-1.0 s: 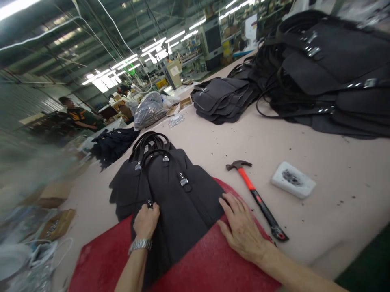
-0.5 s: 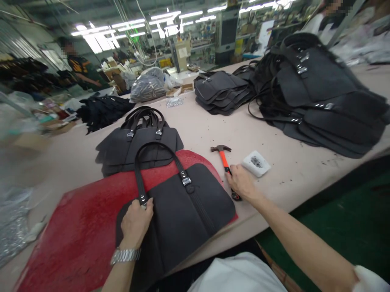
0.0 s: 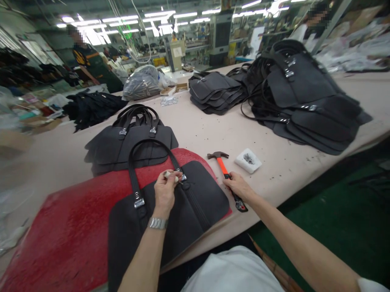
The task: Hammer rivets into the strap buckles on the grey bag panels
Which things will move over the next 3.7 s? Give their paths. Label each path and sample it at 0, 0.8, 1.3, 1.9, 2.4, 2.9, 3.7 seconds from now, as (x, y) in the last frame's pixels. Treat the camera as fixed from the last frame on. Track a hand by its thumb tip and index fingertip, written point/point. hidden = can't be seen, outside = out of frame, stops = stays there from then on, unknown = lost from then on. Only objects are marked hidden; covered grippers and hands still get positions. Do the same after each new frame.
claw hammer with orange and black handle: (226, 175) (215, 155) (201, 176) (218, 164) (231, 176) stops
small metal rivet punch: (170, 175) (180, 175) (182, 177) (182, 177) (183, 177) (152, 169) (121, 210)
left hand: (174, 174)/(172, 173) (186, 177)/(185, 175) (187, 178)/(187, 177) (187, 179)/(187, 178) (188, 175)/(186, 172) (161, 173)/(163, 166) (123, 208)/(124, 206)
right hand: (225, 182)/(226, 181) (215, 165)/(219, 171) (210, 172)/(216, 177) (221, 174)/(227, 181) (196, 187)/(193, 172) (203, 182)/(202, 172) (225, 175)/(230, 174)

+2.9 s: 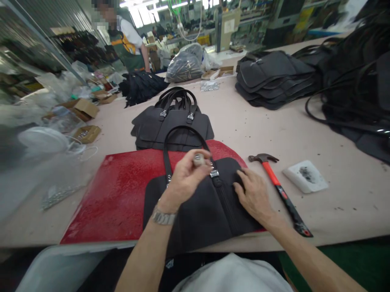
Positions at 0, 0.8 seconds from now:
small metal rivet punch: (199, 160) (157, 186)
left hand: (210, 168)/(209, 159) (160, 185)/(159, 183)
right hand: (240, 183)/(239, 172) (266, 182)/(273, 183)

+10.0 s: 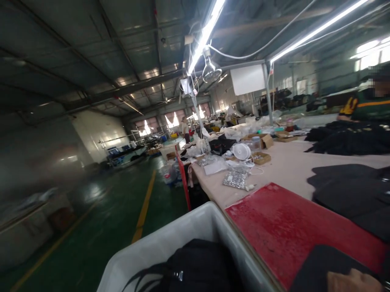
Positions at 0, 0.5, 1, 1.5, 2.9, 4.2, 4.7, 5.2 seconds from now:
small metal rivet punch: hidden hidden outside outside hidden hidden outside (355, 264)

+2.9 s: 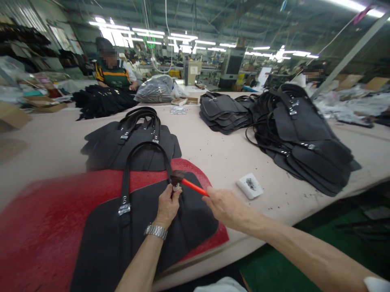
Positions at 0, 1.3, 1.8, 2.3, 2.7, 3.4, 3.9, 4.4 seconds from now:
claw hammer with orange and black handle: (200, 191) (226, 174) (223, 177) (226, 196) (220, 200) (110, 210) (110, 179) (102, 231)
small metal rivet punch: (176, 188) (176, 185) (124, 196) (103, 217) (103, 218) (115, 216) (116, 216) (119, 217)
grey bag panel with strap: (146, 227) (146, 227) (164, 224) (155, 230) stops
left hand: (180, 189)/(179, 187) (192, 176)/(189, 183) (136, 194)/(132, 192) (106, 213)/(106, 210) (106, 216)/(108, 213) (125, 216)/(123, 212) stops
right hand: (206, 191)/(212, 196) (184, 197)/(174, 188) (215, 190)/(215, 182) (222, 189)/(224, 192) (214, 190)/(217, 193) (140, 209)/(149, 212) (135, 203)/(143, 207) (143, 213)/(149, 215)

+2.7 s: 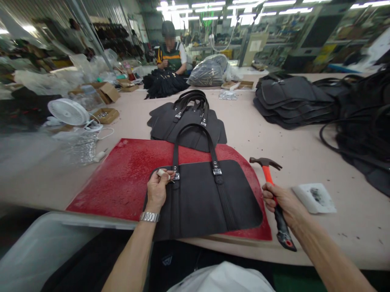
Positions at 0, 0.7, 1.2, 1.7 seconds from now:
claw hammer with orange and black handle: (272, 195) (198, 162) (200, 137) (184, 176)
small metal rivet punch: (164, 174) (172, 175) stops
left hand: (167, 173)/(166, 171) (178, 178)/(177, 174) stops
right hand: (264, 183)/(266, 188) (203, 173)/(209, 179) (200, 167)/(203, 173) (201, 178)/(204, 182)

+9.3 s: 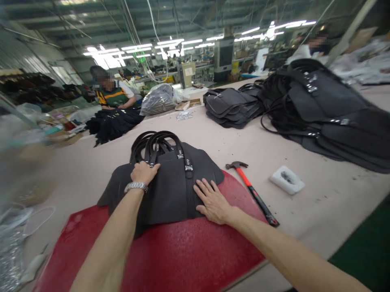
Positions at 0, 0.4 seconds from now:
grey bag panel with strap: (169, 185) (187, 225)
right hand: (196, 208)/(194, 188) (235, 247)/(221, 222)

